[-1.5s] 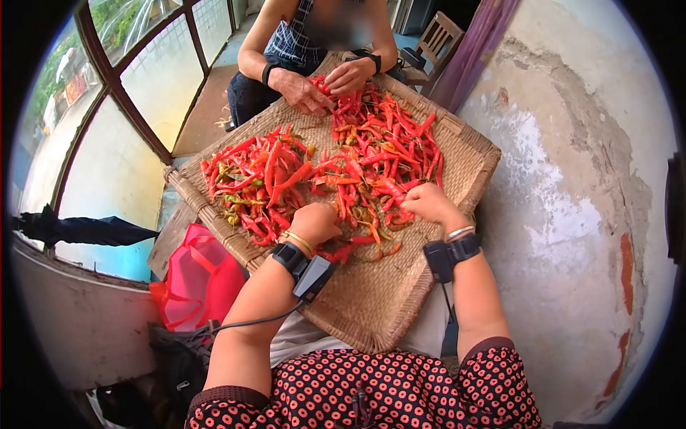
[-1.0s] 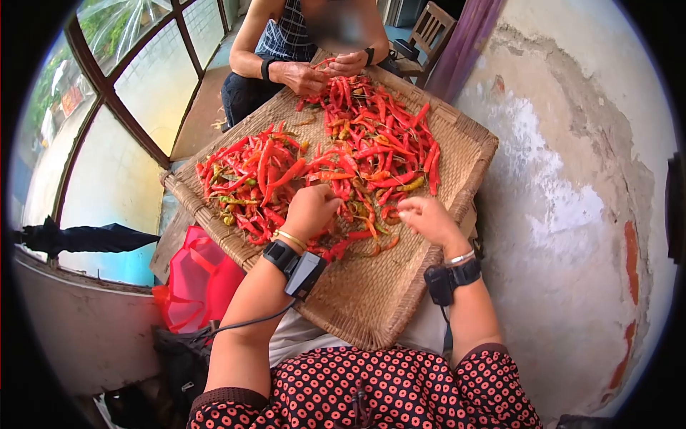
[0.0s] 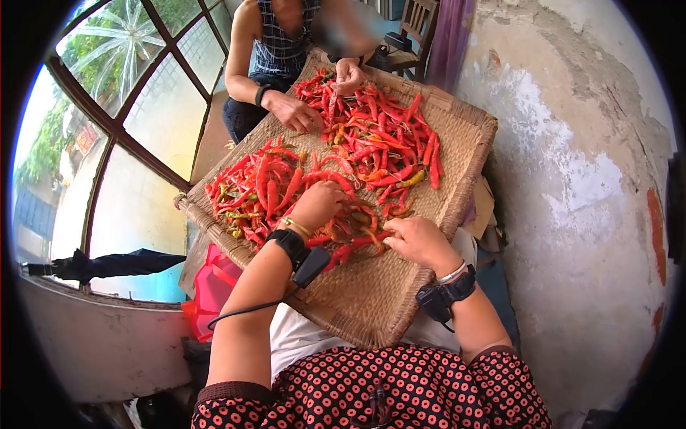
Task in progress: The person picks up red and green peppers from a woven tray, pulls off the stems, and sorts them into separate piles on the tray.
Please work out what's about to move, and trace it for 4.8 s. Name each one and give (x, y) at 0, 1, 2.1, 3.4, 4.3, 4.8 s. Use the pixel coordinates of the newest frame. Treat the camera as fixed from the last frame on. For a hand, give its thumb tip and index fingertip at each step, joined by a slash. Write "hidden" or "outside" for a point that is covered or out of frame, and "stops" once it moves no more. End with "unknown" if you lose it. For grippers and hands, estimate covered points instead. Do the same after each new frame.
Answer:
tapered red pepper: hidden hidden hidden (312, 165) (363, 134) (383, 121)
left hand: (340, 208)/(344, 204) (331, 152)/(337, 165) (341, 188)/(337, 182) (299, 152)/(301, 148) (336, 197)/(332, 187) (333, 209)/(329, 202)
right hand: (388, 241)/(388, 228) (384, 243)/(385, 233) (346, 179)/(344, 170) (323, 190)/(321, 181) (362, 139)/(355, 143) (388, 126)/(385, 125)

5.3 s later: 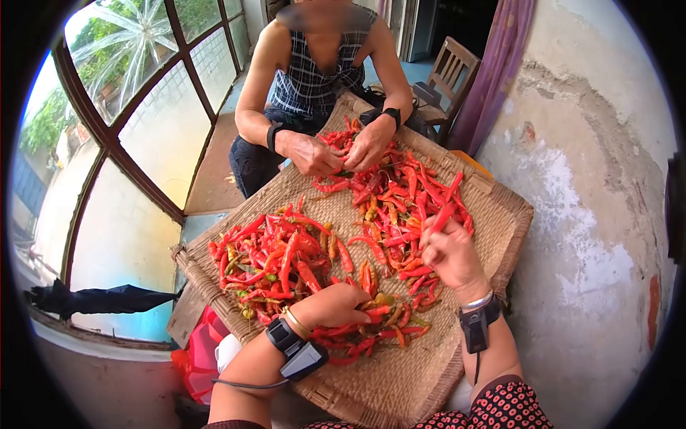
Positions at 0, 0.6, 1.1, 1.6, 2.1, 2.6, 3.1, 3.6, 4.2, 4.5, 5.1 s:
tapered red pepper: (443, 217) (382, 282) (415, 206) hidden hidden hidden hidden hidden hidden hidden hidden
yellow-green pepper: (380, 279) (374, 271) (360, 257) (378, 272) (396, 217) (396, 217) hidden hidden hidden hidden hidden
orange-red pepper: hidden hidden hidden hidden hidden hidden hidden hidden (383, 277) (439, 257) hidden
left hand: (368, 318)/(367, 305) (380, 293)/(381, 291) (365, 267)/(369, 270) (382, 298)/(375, 293) (367, 289)/(367, 274) (369, 292)/(370, 278) (372, 297)/(369, 290) (369, 287)/(367, 282) (378, 277)/(376, 270) (373, 307)/(377, 292) (351, 303)/(356, 298)
right hand: (433, 234)/(427, 222) (385, 274)/(379, 271) (448, 209)/(449, 196) (381, 276)/(382, 280) (390, 258)/(387, 256) (382, 270)/(378, 261) (384, 260)/(379, 253) (383, 279)/(379, 266) (385, 269)/(381, 266) (441, 232)/(437, 223) (430, 243)/(433, 228)

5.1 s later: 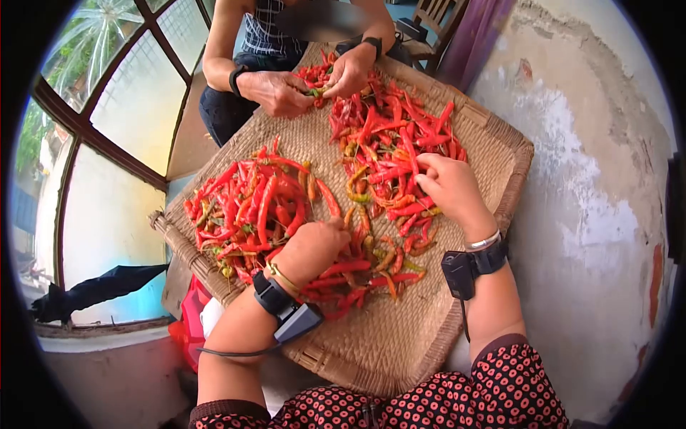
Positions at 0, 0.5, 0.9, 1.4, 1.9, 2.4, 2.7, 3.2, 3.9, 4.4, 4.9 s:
short red pepper: hidden (366, 214) (442, 124) hidden hidden hidden hidden hidden hidden hidden hidden
long red pepper: hidden (347, 266) (347, 266) (343, 267) (382, 194) (415, 198) (432, 129) hidden hidden hidden hidden
small red pepper: hidden hidden hidden hidden (332, 188) (349, 198) (352, 196) (365, 211) hidden hidden hidden
left hand: (335, 250)/(341, 243) (362, 220)/(365, 206) (339, 245)/(332, 230) (335, 242)/(338, 235) (332, 197)/(331, 178) (345, 213)/(350, 192) (345, 212)/(346, 189) (356, 223)/(364, 209) (351, 226)/(348, 219) (372, 266)/(365, 258) (366, 261)/(361, 259)
right hand: (420, 177)/(422, 160) (371, 231)/(362, 209) (421, 172)/(424, 162) (363, 273)/(350, 254) (398, 207)/(398, 200) (398, 215)/(389, 210) (435, 138)/(423, 130) (371, 211)/(362, 209) (363, 219)/(362, 206) (398, 157)/(399, 144) (367, 220)/(364, 209)

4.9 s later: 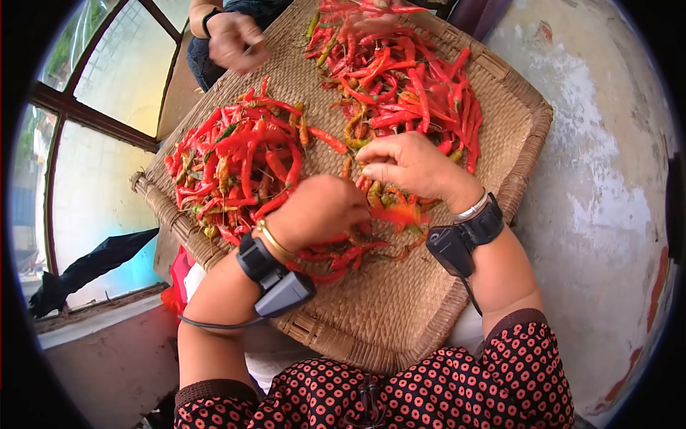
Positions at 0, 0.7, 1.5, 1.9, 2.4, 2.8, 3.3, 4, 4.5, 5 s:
wrinkled yellow pepper: hidden hidden (352, 184) (341, 172) (356, 75) stops
left hand: (365, 218)/(359, 216) (316, 215)/(307, 199) (337, 195)/(326, 191) (357, 189)/(347, 173) (324, 206)/(317, 198) (312, 202)/(309, 203) (342, 196)/(338, 178) (279, 158)/(279, 158) (339, 187)/(343, 171) (308, 175)/(308, 160)
right hand: (368, 169)/(364, 156) (386, 147)/(395, 138) (375, 192)/(384, 183) (357, 168)/(360, 174) (435, 87)/(427, 82) (359, 162)/(351, 152) (360, 189)/(351, 183) (380, 140)/(370, 131) (354, 194)/(346, 182) (371, 147)/(363, 118)

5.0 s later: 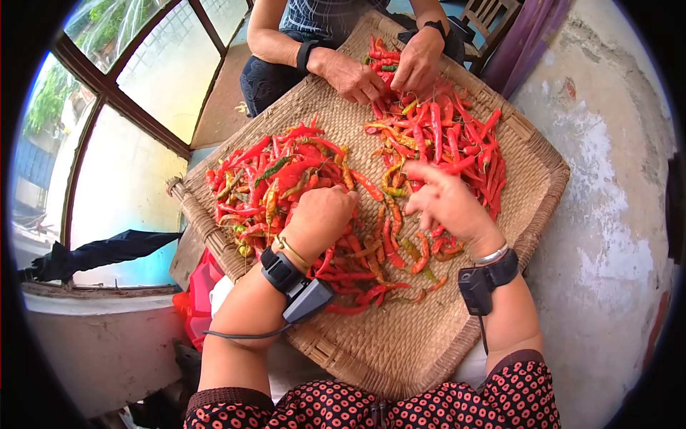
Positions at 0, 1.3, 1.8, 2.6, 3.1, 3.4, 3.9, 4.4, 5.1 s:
slender red pepper: hidden hidden hidden hidden hidden hidden hidden (386, 217) (402, 124)
left hand: (347, 215)/(349, 201) (368, 197)/(383, 181) (381, 189)/(381, 182) (354, 202)/(352, 181) (383, 214)/(390, 208) (382, 212)/(385, 201) (344, 243)/(337, 229) (375, 227)/(376, 217) (309, 196)/(298, 160)
right hand: (411, 200)/(405, 172) (438, 157)/(429, 148) (409, 182)/(401, 174) (424, 172)/(413, 162) (396, 202)/(388, 188) (395, 210)/(390, 205) (453, 156)/(445, 148) (388, 219)/(383, 200) (432, 169)/(427, 151)

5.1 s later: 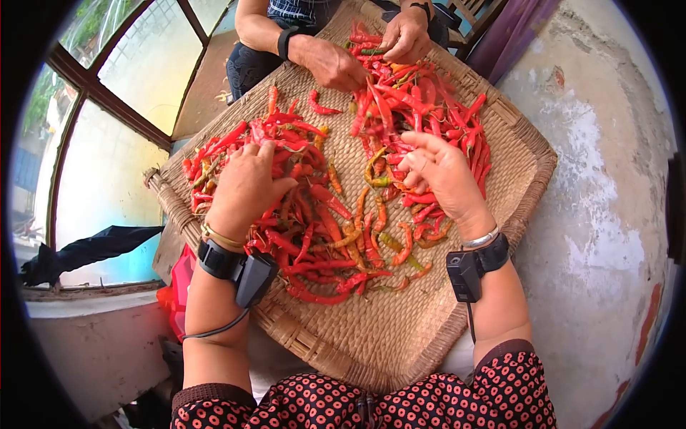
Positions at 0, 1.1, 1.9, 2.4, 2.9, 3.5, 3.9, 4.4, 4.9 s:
dark green pepper: hidden (382, 216) (413, 136) hidden hidden hidden hidden hidden hidden
long red pepper: hidden hidden hidden (380, 189) (382, 200) (428, 169) (412, 135) hidden hidden
left hand: (285, 182)/(272, 145) (364, 261)/(386, 238) (319, 198)/(312, 186) (367, 213)/(370, 207) (367, 222)/(362, 209) (338, 211)/(339, 205) (331, 183)/(342, 178) (361, 219)/(356, 203) (376, 253)/(384, 231)
right hand: (412, 151)/(408, 133) (390, 219)/(368, 198) (418, 155)/(409, 141) (366, 211)/(353, 196) (401, 192)/(391, 195) (450, 157)/(438, 159) (461, 149)/(446, 139) (417, 179)/(407, 172) (404, 222)/(401, 218)

